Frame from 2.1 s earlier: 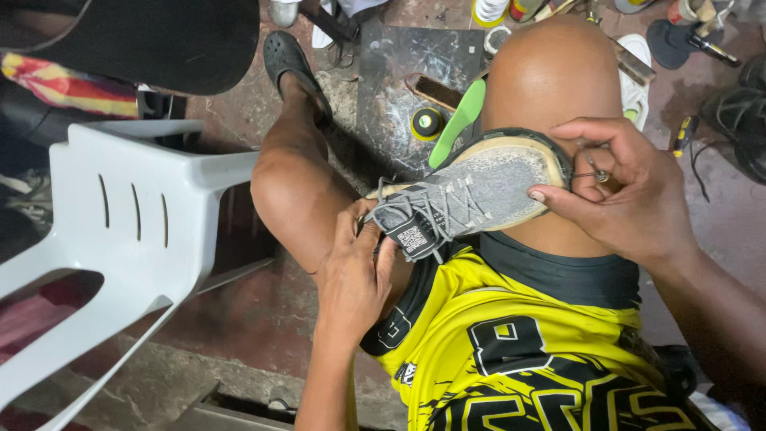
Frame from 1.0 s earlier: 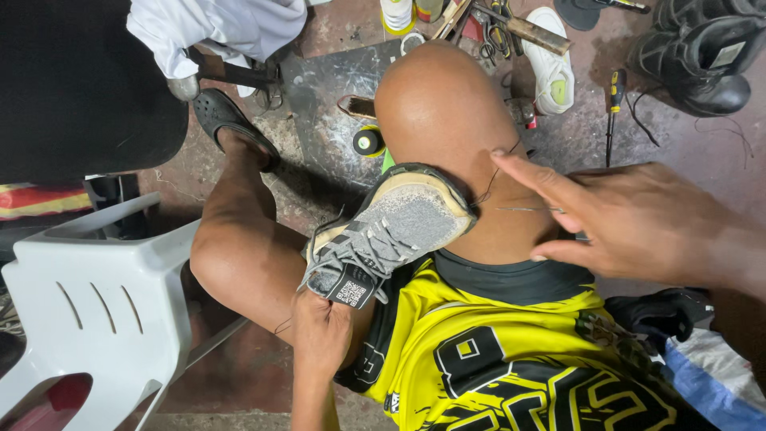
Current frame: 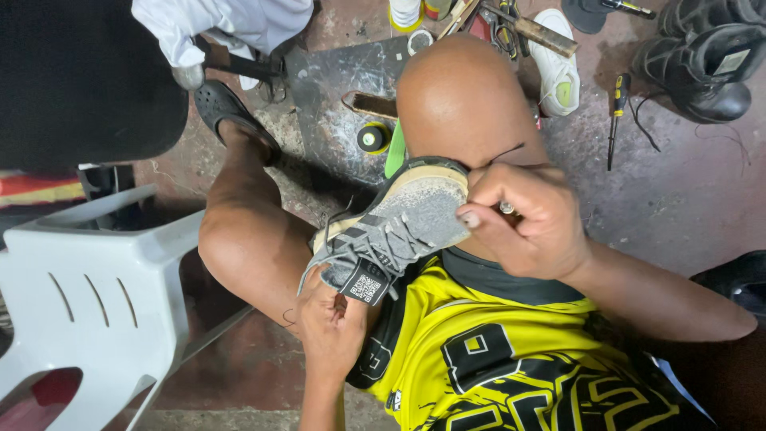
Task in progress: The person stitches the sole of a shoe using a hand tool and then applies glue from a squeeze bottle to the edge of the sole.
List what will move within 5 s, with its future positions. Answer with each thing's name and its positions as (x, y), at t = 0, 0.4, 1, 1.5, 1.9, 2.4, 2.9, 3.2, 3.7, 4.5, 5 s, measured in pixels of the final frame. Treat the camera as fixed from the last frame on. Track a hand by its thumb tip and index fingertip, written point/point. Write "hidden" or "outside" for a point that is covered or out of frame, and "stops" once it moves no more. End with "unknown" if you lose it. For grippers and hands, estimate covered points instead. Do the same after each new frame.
grey knit sneaker: (389, 230) (382, 239) (425, 219) (436, 221) (432, 222) (429, 226) (417, 230) (409, 231) (398, 233) (404, 208) (386, 223)
stitching awl with yellowish handle: (507, 210) (530, 199) (563, 183) (533, 209) (530, 212) (530, 212) (528, 210) (527, 208) (521, 207) (512, 204) hidden
black stitching thread: (503, 153) (503, 166) (513, 147) (517, 138) stops
left hand: (361, 286)/(360, 283) (349, 304)/(337, 325) (432, 248)/(402, 214) (486, 223)/(452, 175) (481, 225)/(449, 180) (479, 224)/(448, 180) (480, 228)/(450, 183) (483, 226)/(453, 184) (478, 220)/(450, 182) (348, 252)/(374, 207) (400, 262)/(397, 205)
right hand: (465, 209)/(484, 215) (446, 216)/(466, 223) (558, 183)/(528, 177) (525, 212)/(500, 192) (521, 216)/(492, 200) (531, 220)/(496, 198) (527, 207)/(493, 201) (550, 215)/(509, 202) (567, 237)/(504, 191) (531, 205)/(507, 185) (526, 218)/(506, 195)

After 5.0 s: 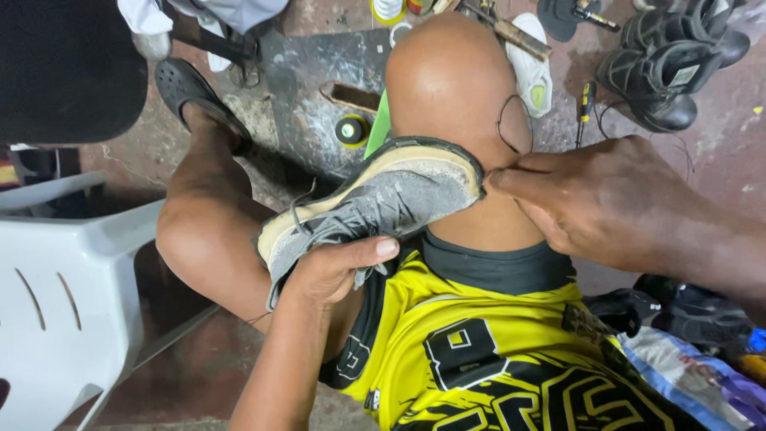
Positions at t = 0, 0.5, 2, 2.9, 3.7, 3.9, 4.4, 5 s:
stitching awl with yellowish handle: hidden hidden (554, 178) (554, 178) (554, 178) (554, 178) (521, 186) (476, 184)
black stitching thread: (509, 120) (509, 120) (275, 326) (281, 320) (506, 131) (503, 126) (508, 125) hidden
left hand: (389, 249)/(383, 191) (394, 261)/(398, 188) (211, 348)/(204, 348) (272, 351)/(268, 349) (348, 281)/(341, 283) (353, 273)/(351, 252) stops
right hand: (519, 203)/(500, 179) (517, 196)/(510, 180) (382, 263)/(349, 215) (366, 268)/(338, 230) (359, 295)/(316, 285) (367, 303)/(333, 281) (539, 200)/(535, 175) (477, 206)/(489, 176)

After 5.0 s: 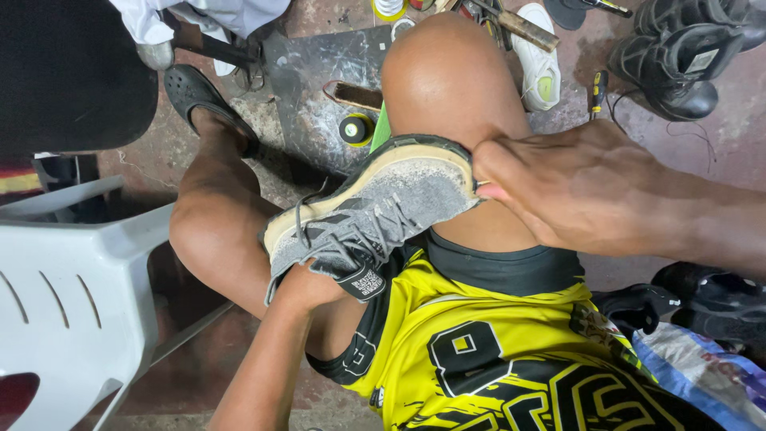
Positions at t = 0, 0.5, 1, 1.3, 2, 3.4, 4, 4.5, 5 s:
grey knit sneaker: (373, 215) (372, 217) (371, 219) (374, 218) (366, 220) (389, 210) (388, 217) (385, 217) (398, 213)
stitching awl with yellowish handle: (482, 183) hidden hidden hidden hidden (534, 208) (608, 189) stops
black stitching thread: hidden hidden hidden hidden hidden (522, 210) (529, 223) (515, 216) (520, 162)
left hand: (366, 273)/(365, 250) (361, 274)/(360, 244) (357, 273)/(358, 246) (360, 279)/(354, 257) (352, 281)/(351, 255) (512, 198)/(510, 178) (534, 227)/(543, 139) (546, 229)/(518, 121) (335, 295)/(343, 286)
right hand: (484, 205)/(496, 175) (487, 203)/(509, 187) (487, 206)/(500, 188) (512, 201)/(510, 175) (506, 204)/(491, 176) (518, 240)/(538, 185) (546, 219)/(543, 204) (644, 81)/(662, 41) (596, 184)/(566, 146)

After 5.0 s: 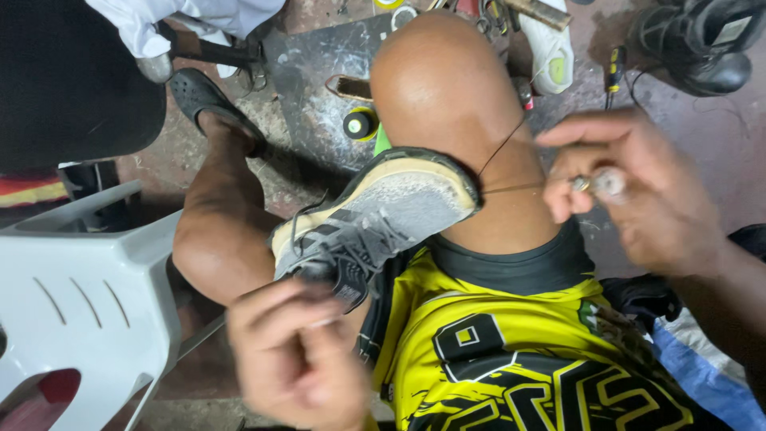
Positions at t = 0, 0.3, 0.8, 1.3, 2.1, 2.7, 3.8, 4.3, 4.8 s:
grey knit sneaker: (377, 221) (373, 226) (376, 220) (376, 220) (369, 230) (373, 226) (371, 227) (375, 228) (370, 236)
stitching awl with yellowish handle: (592, 184) (534, 190) (520, 162) (519, 163) (508, 192) (521, 197) (541, 181) (513, 170) (477, 180)
black stitching thread: (503, 162) (511, 179) (507, 154) (268, 326) (491, 182) (477, 164) (495, 128) (484, 141) (471, 152)
left hand: (318, 305)/(323, 298) (319, 306)/(328, 295) (292, 298)/(302, 313) (204, 354)/(208, 374) (329, 287)/(330, 299) (321, 282)/(304, 316) (301, 294)/(286, 332) (287, 292)/(302, 305) (337, 296)/(326, 297)
right hand: (580, 181)/(548, 142) (483, 220)/(485, 145) (470, 191)/(476, 130) (467, 197)/(473, 135) (452, 215)/(455, 158) (492, 255)/(473, 140) (544, 161)/(535, 182) (508, 163)/(512, 186) (471, 179)/(482, 190)

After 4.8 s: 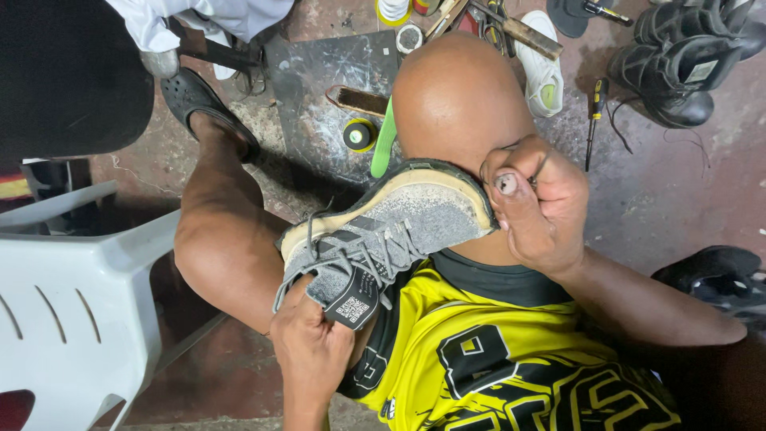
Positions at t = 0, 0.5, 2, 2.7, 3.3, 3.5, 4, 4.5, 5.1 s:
grey knit sneaker: (385, 237) (397, 228) (382, 223) (399, 220) (381, 218) stops
stitching awl with yellowish handle: (509, 184) (543, 163) (538, 215) (584, 207) (536, 206) (534, 209) (531, 212) (538, 212) (522, 213)
black stitching thread: (491, 159) (488, 152) (534, 159) stops
left hand: (350, 297)/(339, 297) (398, 279)/(378, 259) (343, 302)/(335, 264) (350, 280)/(363, 220) (338, 258)/(351, 207) (336, 257)/(353, 207) (340, 259)/(352, 207) (351, 265)/(362, 213) (367, 279)/(370, 220)
right hand: (504, 182)/(511, 194) (541, 147)/(545, 177) (525, 212)/(503, 191) (527, 237)/(516, 171) (521, 208)/(492, 186) (520, 215)/(488, 191) (521, 219)/(485, 195) (536, 218)/(489, 198) (526, 211)/(492, 197)

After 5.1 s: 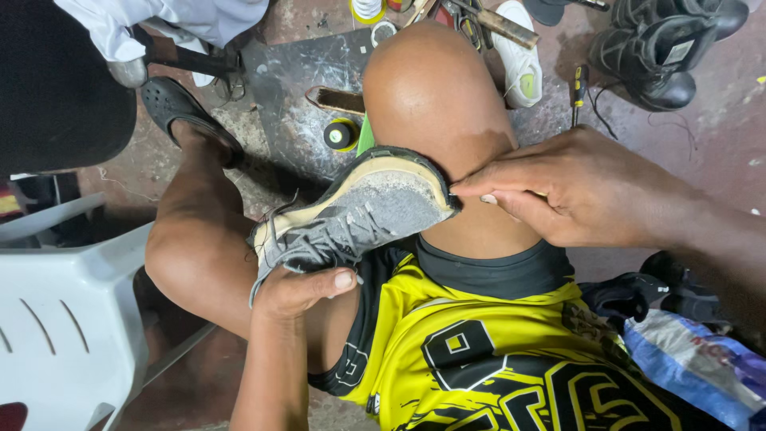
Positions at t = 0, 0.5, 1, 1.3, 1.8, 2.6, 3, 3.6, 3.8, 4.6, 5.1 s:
grey knit sneaker: (357, 215) (358, 216) (355, 215) (354, 219) (357, 214) (390, 197) (418, 174) (421, 178) (400, 192) (397, 208) (395, 209)
stitching awl with yellowish handle: (490, 199) (479, 200) (466, 201) (456, 202) (523, 178) stops
black stitching thread: (509, 147) (509, 147) (509, 147) (509, 147) (275, 320) (280, 300) (283, 290) (289, 291) (336, 259) (518, 136) hidden
left hand: (345, 277)/(348, 218) (357, 271)/(360, 223) (352, 245)/(366, 203) (276, 302)/(313, 262) (235, 322)/(241, 311) (279, 289)/(263, 284) (242, 330)/(245, 326) (236, 301)/(220, 289) (344, 258)/(340, 250) (348, 288)/(349, 285) (373, 274)/(372, 253)
right hand: (498, 198)/(464, 186) (503, 213)/(481, 199) (458, 197)/(460, 184) (476, 235)/(479, 188) (357, 251)/(336, 217) (404, 232)/(385, 198) (436, 211)/(422, 170) (432, 208)/(418, 173) (405, 234)/(389, 200) (361, 287)/(342, 255) (359, 299)/(337, 282)

